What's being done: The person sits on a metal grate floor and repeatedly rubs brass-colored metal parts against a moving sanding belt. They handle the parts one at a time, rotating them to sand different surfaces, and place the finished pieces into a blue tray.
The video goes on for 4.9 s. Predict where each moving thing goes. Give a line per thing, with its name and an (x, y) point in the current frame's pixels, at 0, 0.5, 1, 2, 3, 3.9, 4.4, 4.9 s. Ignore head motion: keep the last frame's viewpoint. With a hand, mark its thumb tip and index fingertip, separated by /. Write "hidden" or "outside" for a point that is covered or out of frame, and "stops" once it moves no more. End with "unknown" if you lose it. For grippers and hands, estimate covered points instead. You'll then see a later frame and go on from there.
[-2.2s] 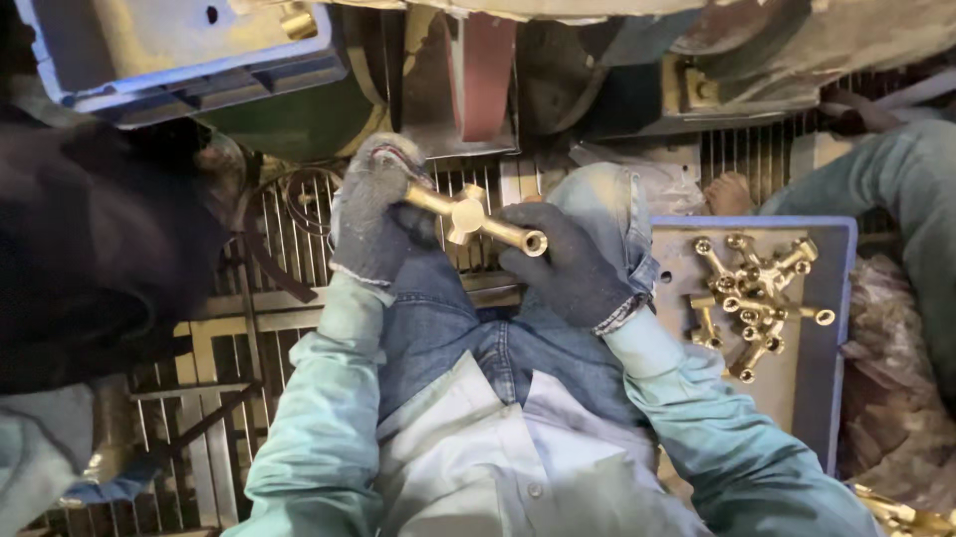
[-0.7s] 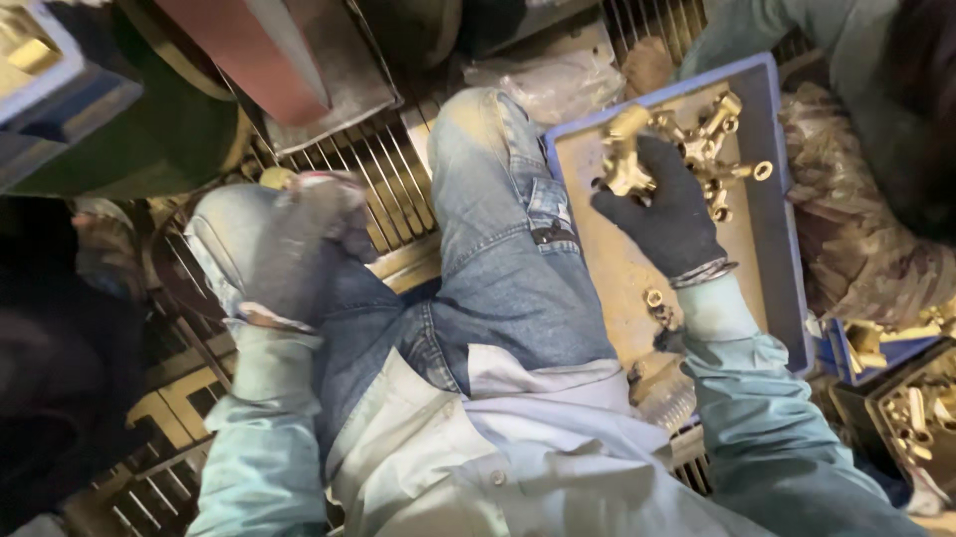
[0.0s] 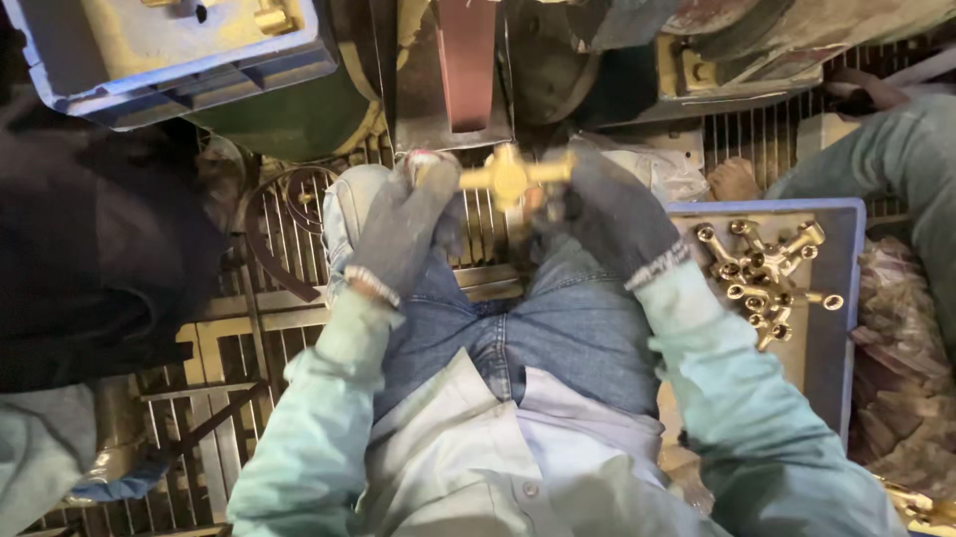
brass cross-shaped faucet body: (508, 176) (483, 122) (475, 111) (452, 136) (449, 139) (473, 138) (467, 153) (492, 117)
left hand: (445, 171)/(452, 191) (431, 123)/(451, 151) (457, 123)/(472, 149) (402, 142)/(414, 155) (452, 149)/(425, 154) (425, 139)/(447, 151) (420, 139)/(438, 151) (413, 141)/(435, 158)
right hand: (578, 174)/(550, 167) (548, 122)/(539, 128) (535, 131)/(539, 129) (528, 135)/(515, 140) (452, 175)/(453, 168) (538, 139)/(535, 143) (533, 177)/(537, 150) (525, 167)/(530, 140)

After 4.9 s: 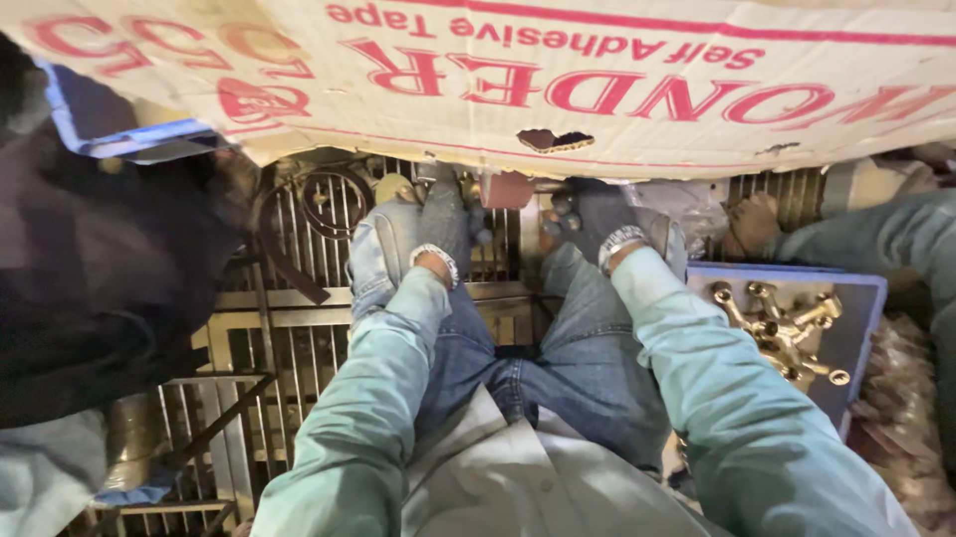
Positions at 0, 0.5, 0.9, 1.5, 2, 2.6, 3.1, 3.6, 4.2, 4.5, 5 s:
brass cross-shaped faucet body: (535, 186) (533, 201) (524, 250) (502, 215) (488, 203) (486, 201) (494, 229) (591, 324) (533, 242) (522, 204) (519, 199)
left hand: (447, 183)/(466, 200) (465, 187)/(468, 186) (459, 264)/(455, 228) (458, 213)/(450, 204) (439, 191)/(438, 194) (436, 175)/(455, 200) (421, 210)/(438, 224) (471, 314)/(492, 304) (472, 239)/(480, 253) (455, 173)/(474, 194) (465, 165)/(482, 173)
right hand: (554, 219)/(562, 192) (596, 194)/(585, 201) (558, 268)/(570, 225) (532, 208)/(527, 199) (530, 238)/(523, 210) (525, 235)/(528, 227) (566, 225)/(552, 226) (549, 353)/(543, 337) (607, 244)/(582, 243) (584, 204)/(570, 207) (571, 205)/(567, 200)

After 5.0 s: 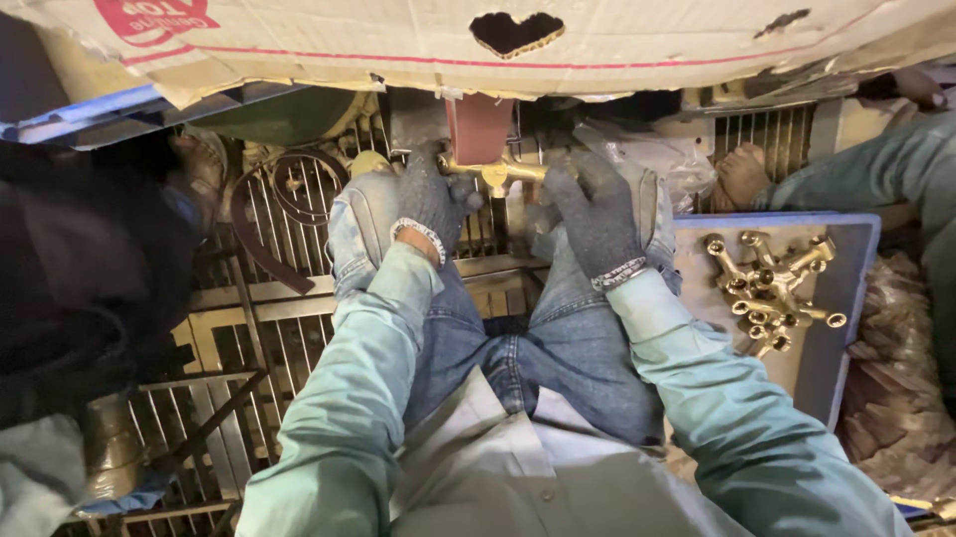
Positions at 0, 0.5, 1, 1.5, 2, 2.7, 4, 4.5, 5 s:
brass cross-shaped faucet body: (494, 173) (500, 164) (509, 156) (540, 209) (473, 188) (463, 174) (525, 278) (508, 198) (492, 182)
left hand: (432, 140)/(452, 147) (421, 154)/(440, 161) (435, 167)/(446, 174) (460, 238)/(440, 188) (411, 198)/(412, 187) (410, 167)/(408, 170) (425, 273)/(445, 254) (493, 226)/(493, 204) (480, 185)/(483, 186)
right hand: (551, 174)/(547, 169) (557, 151)/(547, 161) (547, 147)/(540, 154) (635, 191)/(593, 162) (550, 153)/(522, 169) (513, 170)/(501, 165) (523, 317)/(544, 280) (509, 225)/(507, 183) (504, 174)/(500, 180)

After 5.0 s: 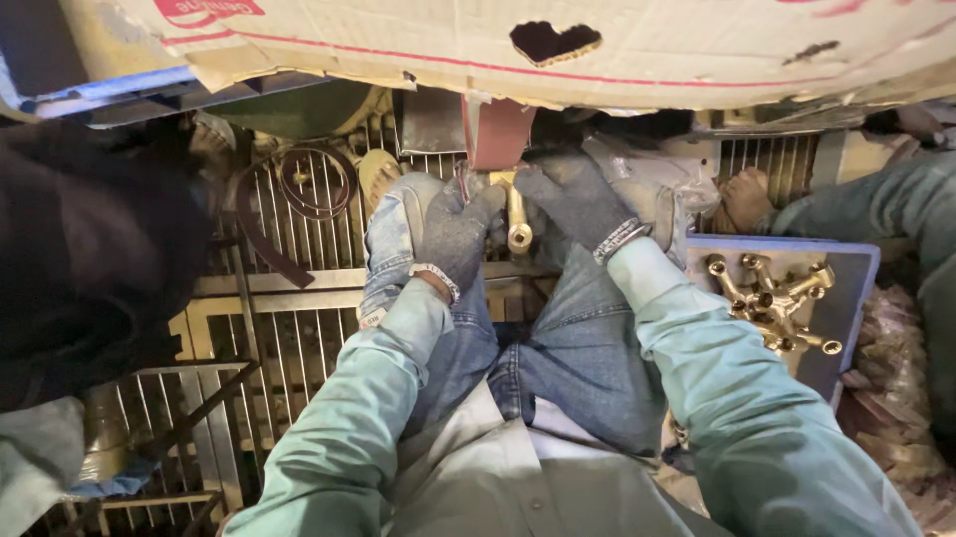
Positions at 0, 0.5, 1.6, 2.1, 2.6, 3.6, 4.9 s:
brass cross-shaped faucet body: (509, 191) (516, 184) (512, 196) (498, 181) (500, 183) (503, 193) (330, 175)
left hand: (498, 193)/(500, 194) (503, 189)/(501, 197) (453, 159)/(468, 187) (437, 150)/(448, 171) (440, 150)/(449, 165) (443, 158)/(451, 175) (277, 158)/(281, 149)
right hand: (521, 184)/(517, 190) (529, 189)/(523, 174) (558, 182)/(553, 204) (535, 169)/(536, 185) (539, 167)/(542, 180) (541, 195)/(536, 198) (722, 294)/(730, 276)

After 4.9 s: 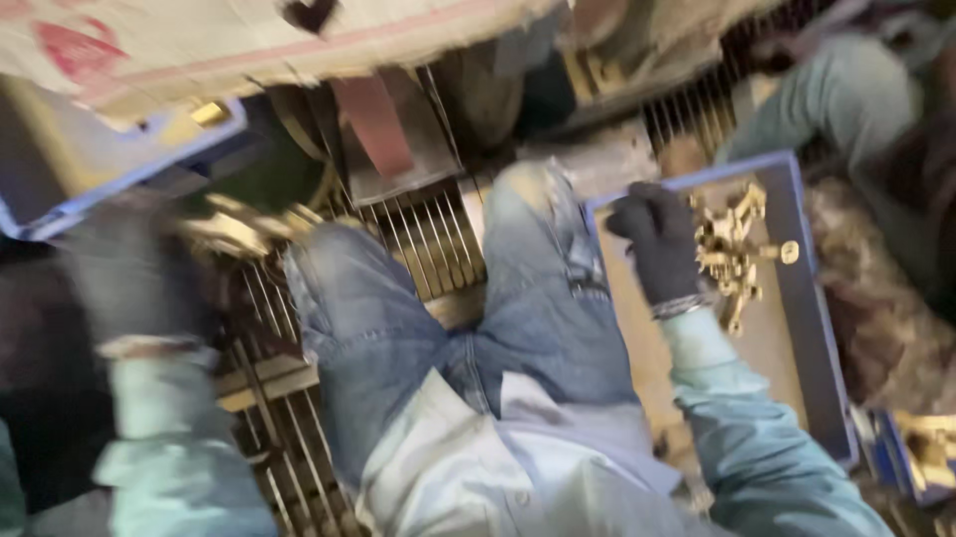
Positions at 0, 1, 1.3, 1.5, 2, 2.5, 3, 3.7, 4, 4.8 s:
brass cross-shaped faucet body: hidden hidden (680, 244) (533, 285) (431, 197) (422, 188) (448, 191) (411, 210) (405, 201) (385, 220)
left hand: (187, 226)/(189, 218) (403, 240)/(418, 245) (411, 247)/(418, 245) (432, 273)/(447, 256) (350, 203)/(387, 212) (352, 196)/(378, 203) (445, 214)/(440, 213) (349, 226)/(367, 228) (350, 208)/(362, 210) (357, 229)/(349, 226)
right hand: (625, 221)/(629, 204) (718, 252)/(727, 221) (700, 240)/(682, 243) (582, 262)/(545, 276) (482, 171)/(466, 172) (468, 168)/(462, 170) (448, 177)/(457, 163) (471, 175)/(459, 181) (459, 168)/(446, 177) (420, 206)/(411, 217)

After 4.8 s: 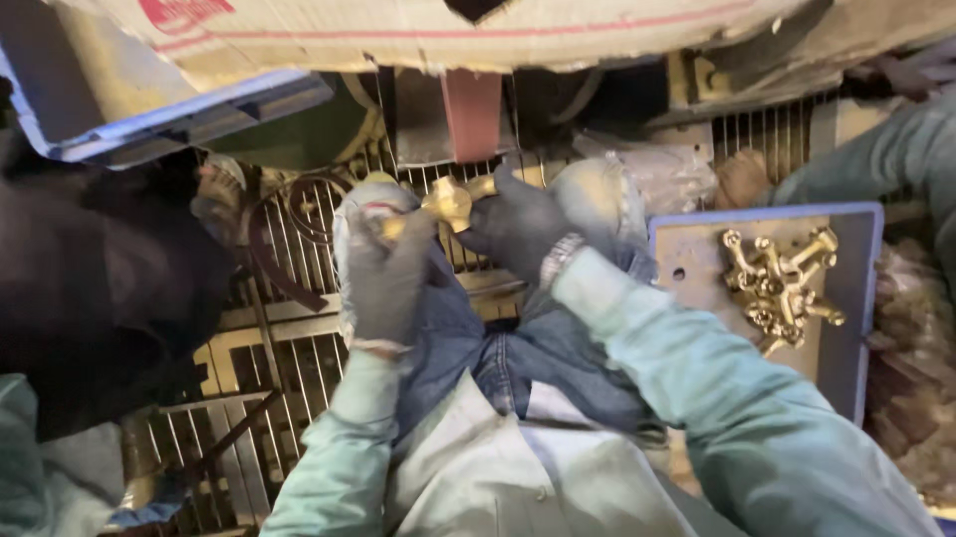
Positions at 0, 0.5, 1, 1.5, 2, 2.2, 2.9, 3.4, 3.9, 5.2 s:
brass cross-shaped faucet body: (448, 203) (489, 184) (488, 170) (496, 160) (501, 173) (505, 172) (471, 185) (459, 178) (453, 173) (561, 266)
left hand: (422, 212)/(411, 205) (466, 197)/(453, 186) (425, 155)/(444, 163) (415, 158)/(439, 175) (437, 178)/(442, 174) (434, 183)/(427, 162) (424, 194)/(423, 193) (406, 173)/(408, 180) (397, 156)/(407, 177) (418, 240)/(442, 231)
right hand: (485, 193)/(471, 201) (543, 179)/(541, 187) (540, 155)/(535, 165) (533, 121)/(528, 134) (549, 157)/(543, 168) (560, 163)/(553, 159) (510, 171)/(500, 172) (510, 200)/(498, 182) (516, 202)/(515, 192) (508, 303)/(509, 300)

